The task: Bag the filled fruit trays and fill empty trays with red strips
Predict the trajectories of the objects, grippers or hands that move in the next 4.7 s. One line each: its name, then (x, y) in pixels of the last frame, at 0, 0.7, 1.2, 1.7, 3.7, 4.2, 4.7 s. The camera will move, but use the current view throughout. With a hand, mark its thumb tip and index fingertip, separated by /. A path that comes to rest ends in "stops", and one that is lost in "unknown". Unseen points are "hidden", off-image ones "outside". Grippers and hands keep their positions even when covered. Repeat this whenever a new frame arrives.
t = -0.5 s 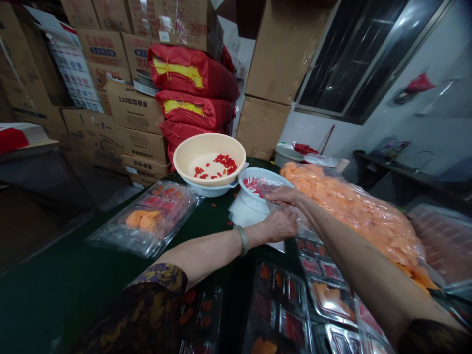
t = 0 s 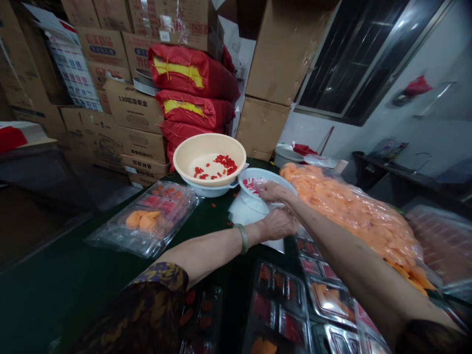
clear plastic tray lid: (273, 195) (324, 214) (225, 348) outside outside hidden hidden
black tray of orange fruit and red strips: (199, 321) (199, 321) (199, 321) (202, 320) outside hidden hidden
left hand: (289, 222)/(290, 222) (252, 213)/(252, 206) (199, 271)/(191, 237) (167, 333)/(170, 295) (247, 243)/(248, 241) (257, 227)/(254, 228) (265, 216)/(259, 220)
right hand: (257, 192)/(263, 197) (357, 248)/(366, 263) outside/(279, 333) outside outside unknown

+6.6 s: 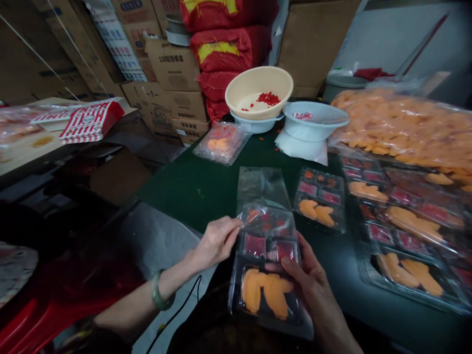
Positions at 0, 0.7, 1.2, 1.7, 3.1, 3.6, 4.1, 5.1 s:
clear plastic tray lid: (268, 267) (259, 207) (253, 198) (252, 216) (210, 144) (221, 136) hidden hidden
black tray of orange fruit and red strips: (268, 269) (260, 208) (253, 198) (251, 213) (211, 146) (220, 138) stops
black tray of orange fruit and red strips: (319, 200) (319, 200) (319, 200) (319, 200) (319, 200) (319, 200) (309, 201) (295, 228)
clear plastic bag: (263, 206) (259, 201) (252, 201) (251, 216) (211, 149) (220, 140) (218, 137) (218, 137)
left hand: (235, 232)/(243, 227) (236, 232)/(243, 233) (220, 242)/(218, 243) (236, 251)/(235, 269) (197, 151)/(196, 160) (213, 133)/(203, 135) (313, 202)/(317, 192) (300, 149)/(295, 147)
right hand: (285, 256)/(292, 234) (266, 243)/(265, 235) (260, 230)/(259, 237) (256, 254)/(258, 259) (268, 223)/(256, 213) (295, 226)/(289, 219) unknown

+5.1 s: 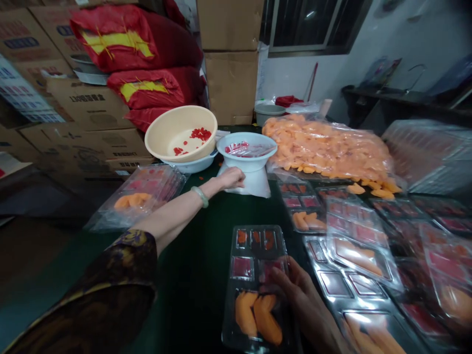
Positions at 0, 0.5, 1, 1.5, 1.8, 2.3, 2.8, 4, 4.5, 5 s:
black tray of orange fruit and red strips: (258, 285) (257, 284) (257, 285) (258, 285) (259, 311) outside outside outside outside (228, 305)
clear plastic bag: hidden hidden hidden (246, 184) (244, 190) (229, 251) (240, 253) (227, 295) (196, 307) (226, 263)
left hand: (241, 188)/(235, 187) (245, 182)/(242, 186) (242, 190)/(239, 192) (242, 183)/(240, 185) (245, 196)/(240, 201) (227, 293)/(219, 292) (234, 305)/(225, 312) outside outside (193, 327)/(195, 341)
right hand: (273, 266)/(274, 273) (273, 264)/(269, 267) (272, 267)/(270, 270) (272, 264)/(270, 264) (273, 284)/(266, 265) outside/(262, 350) outside/(286, 317) outside/(279, 341) outside outside/(238, 326)

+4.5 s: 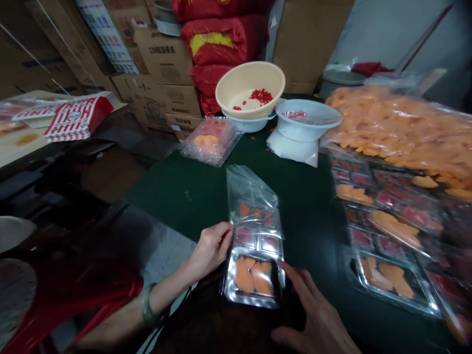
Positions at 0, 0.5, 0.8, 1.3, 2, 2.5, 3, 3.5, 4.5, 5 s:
black tray of orange fruit and red strips: (254, 252) (273, 216) (270, 189) (266, 192) (214, 134) (206, 133) (206, 154) (222, 173) (251, 207) (256, 164)
clear plastic bag: (252, 208) (274, 194) (270, 191) (265, 194) (214, 136) (207, 136) (208, 161) (223, 178) (251, 213) (261, 164)
left hand: (231, 235)/(234, 238) (247, 219)/(247, 227) (247, 224)/(249, 229) (235, 216)/(232, 205) (196, 141)/(194, 141) (191, 130)/(190, 127) (181, 162)/(181, 153) (192, 190)/(190, 176) (241, 238)/(255, 218) (220, 125)/(227, 144)
right hand: (279, 324)/(280, 262) (272, 251)/(277, 229) (272, 217)/(275, 215) (291, 222)/(290, 213) (239, 161)/(230, 155) (224, 149)/(216, 147) (223, 157)/(238, 148) (228, 165)/(254, 149) (260, 196)/(259, 195) (272, 173)/(280, 147)

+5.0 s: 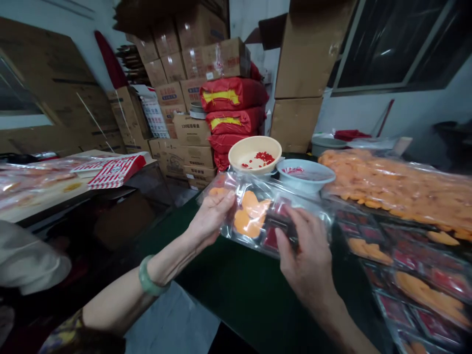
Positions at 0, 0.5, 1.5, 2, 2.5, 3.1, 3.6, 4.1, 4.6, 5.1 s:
black tray of orange fruit and red strips: (267, 218) (259, 222) (226, 190) stops
black tray of orange fruit and red strips: (429, 278) (429, 278) (429, 278) (438, 276) (430, 266) (377, 246) (362, 255) (318, 305) outside outside
clear plastic bag: (271, 218) (263, 222) (227, 191) (224, 189) stops
clear plastic bag: hidden hidden hidden hidden hidden (299, 197) (299, 198) (306, 226) (305, 243) (319, 251)
left hand: (242, 193)/(245, 203) (234, 199)/(236, 211) (237, 207)/(239, 190) (415, 256)/(399, 253) (413, 251)/(393, 246) (301, 206)/(301, 207) (299, 197)/(302, 199) (307, 243)/(296, 242) (306, 265)/(306, 266) (298, 261)/(287, 260)
right hand: (282, 229)/(285, 208) (261, 232)/(263, 234) (405, 331)/(399, 321) outside (456, 255)/(458, 258) (393, 237)/(402, 240) (378, 245)/(378, 248) (328, 284)/(328, 284) (336, 326)/(331, 300) (355, 339)/(348, 303)

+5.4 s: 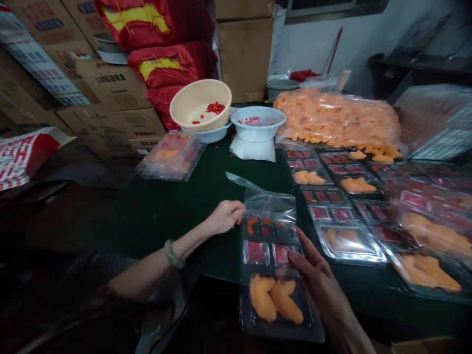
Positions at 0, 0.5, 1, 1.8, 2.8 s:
black tray of orange fruit and red strips: (274, 270) (254, 268) (239, 222) (181, 225) (150, 204)
clear plastic bag: (265, 204) (249, 231) (235, 196) (186, 229) (146, 213)
left hand: (242, 211)/(243, 219) (223, 274)/(238, 261) (221, 239)/(233, 227) (158, 277)/(165, 262) (210, 216)/(211, 212)
right hand: (292, 251)/(294, 230) (283, 283)/(283, 285) (255, 254)/(250, 240) (202, 256)/(198, 265) (220, 220)/(217, 218)

